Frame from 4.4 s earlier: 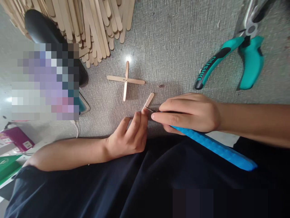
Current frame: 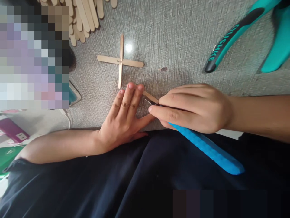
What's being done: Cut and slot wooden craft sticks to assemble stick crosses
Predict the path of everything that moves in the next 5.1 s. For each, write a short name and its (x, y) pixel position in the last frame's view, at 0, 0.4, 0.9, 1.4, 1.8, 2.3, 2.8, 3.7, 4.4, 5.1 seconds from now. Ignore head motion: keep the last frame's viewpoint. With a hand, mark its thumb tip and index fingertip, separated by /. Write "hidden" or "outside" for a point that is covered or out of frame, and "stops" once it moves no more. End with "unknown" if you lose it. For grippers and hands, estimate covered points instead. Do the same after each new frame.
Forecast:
blue utility knife: (193, 136) (194, 133) (199, 134) (202, 137) (204, 139) (205, 139) (205, 137) (208, 133) (204, 132) (209, 136)
wooden craft stick: (151, 97) (150, 97) (150, 98) (152, 99) (152, 99) (152, 99) (149, 98) (146, 101) stops
wooden stick cross: (121, 61) (121, 61) (121, 61) (121, 61) (121, 61) (121, 61) (121, 61) (115, 53) (115, 48) (115, 48)
left hand: (154, 133)/(163, 103) (150, 122)/(162, 101) (150, 120)/(160, 99) (148, 121)/(168, 101) (150, 121)/(166, 100) (148, 120)/(167, 101) (149, 128)/(160, 101) (155, 128)/(160, 81) (152, 121)/(166, 83) (153, 123)/(166, 83)
right hand: (158, 112)/(151, 110) (159, 110)/(153, 110) (164, 111)/(154, 110) (165, 113)/(155, 113) (166, 114)/(155, 113) (166, 113)/(156, 113) (163, 110)/(157, 114) (162, 115)/(152, 116) (162, 117)/(153, 118) (164, 119)/(164, 119)

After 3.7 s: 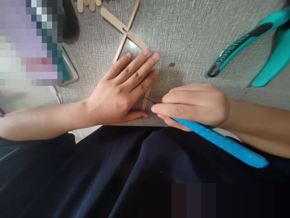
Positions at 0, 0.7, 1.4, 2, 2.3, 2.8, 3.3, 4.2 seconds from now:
blue utility knife: (202, 131) (198, 130) (201, 134) (203, 133) (199, 133) (197, 132) (195, 132) (199, 136)
wooden craft stick: (147, 94) (147, 96) (148, 95) (153, 94) (148, 99) (147, 101) (147, 100) (149, 100)
wooden stick cross: (126, 32) (127, 27) (127, 27) (126, 24) (126, 44) (127, 44) (127, 40) (126, 39)
left hand: (151, 122)/(164, 75) (149, 116)/(171, 79) (150, 118)/(170, 79) (144, 105)/(151, 81) (140, 94)/(141, 85) (144, 98)/(134, 87) (144, 90)/(134, 85) (145, 98)/(124, 93)
right hand: (159, 111)/(151, 110) (160, 112)/(151, 112) (163, 113)/(160, 116) (162, 111)/(155, 111) (161, 114)/(153, 114) (160, 114)/(151, 113) (161, 114)/(153, 115) (162, 115)/(155, 115)

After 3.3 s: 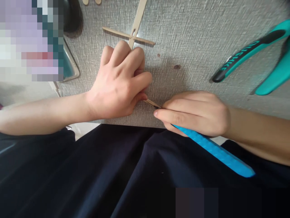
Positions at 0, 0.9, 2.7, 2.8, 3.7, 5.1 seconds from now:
blue utility knife: (196, 137) (200, 140) (208, 141) (215, 140) outside outside
wooden craft stick: (149, 101) (151, 101) (149, 95) (147, 94) (145, 88) hidden
wooden stick cross: (133, 38) (128, 34) stops
left hand: (147, 91)/(137, 85) (148, 99)/(126, 92) (153, 119)/(151, 78) (152, 119)/(151, 80) (140, 98)/(135, 91) unknown
right hand: (162, 116)/(154, 117) (163, 117)/(156, 117) (169, 118)/(165, 122) unknown

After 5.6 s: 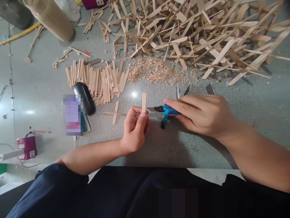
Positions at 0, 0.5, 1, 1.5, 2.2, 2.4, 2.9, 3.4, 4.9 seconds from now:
blue utility knife: (169, 110) (168, 110) (168, 112) (169, 114) (173, 118) (175, 119) (177, 121) (175, 123) (175, 117)
wooden craft stick: (144, 108) (144, 107) (144, 109) (146, 111) (155, 114) (156, 116) (155, 120) (154, 122) (151, 115)
left hand: (146, 110)/(144, 117) (146, 110)/(143, 117) (146, 110)/(144, 120) (148, 112)/(143, 122) (159, 119)/(161, 137) (159, 122)/(158, 142) (160, 129)/(157, 141) (160, 129)/(157, 140) (156, 120)/(158, 131)
right hand: (169, 109)/(163, 102) (170, 110)/(162, 103) (172, 111)/(161, 105) (172, 113)/(161, 107) (173, 128)/(168, 116) (175, 129)/(172, 119) (176, 131)/(175, 121) (171, 133)/(178, 123) (172, 128)/(176, 120)

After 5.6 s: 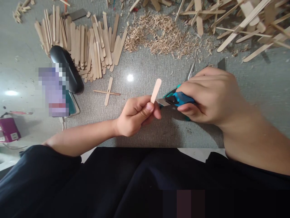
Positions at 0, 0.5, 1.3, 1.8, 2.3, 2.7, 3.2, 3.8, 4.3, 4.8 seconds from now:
blue utility knife: (179, 99) (177, 102) (183, 98) (175, 99) (173, 102) (175, 96) (190, 88) (174, 96) (175, 105) (171, 105)
wooden craft stick: (155, 95) (155, 99) (153, 88) (156, 91) (154, 94) (153, 87) (149, 85) (151, 87) (156, 100) (150, 99)
left hand: (162, 107)/(157, 119) (160, 111)/(154, 122) (155, 98)/(147, 115) (155, 100)/(146, 118) (153, 104)/(147, 121) (156, 97)/(144, 116) (155, 89)/(143, 109) (157, 96)/(143, 114) (150, 112)/(147, 126) (152, 111)/(146, 123)
right hand: (177, 110)/(177, 103) (177, 112)/(178, 105) (181, 111)/(183, 100) (172, 110)/(175, 97) (171, 113)/(172, 103) (164, 108)/(174, 93) (179, 106)/(178, 86) (169, 108)/(175, 98) (175, 116)/(178, 108) (168, 117)/(169, 103)

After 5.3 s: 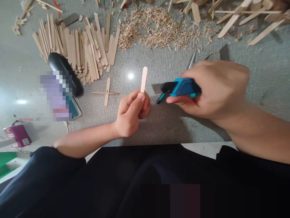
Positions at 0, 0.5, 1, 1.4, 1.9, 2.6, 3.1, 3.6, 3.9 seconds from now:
blue utility knife: (179, 87) (172, 90) (172, 90) (174, 91) (174, 94) (175, 94) (173, 92) (176, 99) (175, 102)
wooden craft stick: (144, 85) (144, 84) (144, 84) (148, 86) (151, 89) (146, 81) (149, 84) (154, 93) (154, 98)
left hand: (149, 92)/(140, 113) (149, 91)/(141, 112) (155, 93)/(141, 113) (155, 96)/(141, 114) (158, 103)/(144, 118) (154, 88)/(143, 108) (155, 92)/(141, 112) (151, 108)/(145, 123) (152, 115)/(149, 125)
right hand: (162, 103)/(176, 86) (163, 103)/(172, 89) (163, 105)/(174, 91) (170, 105)/(173, 92) (172, 104)/(174, 96) (176, 101)/(192, 103) (171, 103)/(176, 97) (176, 110)/(181, 102) (174, 114)/(177, 104)

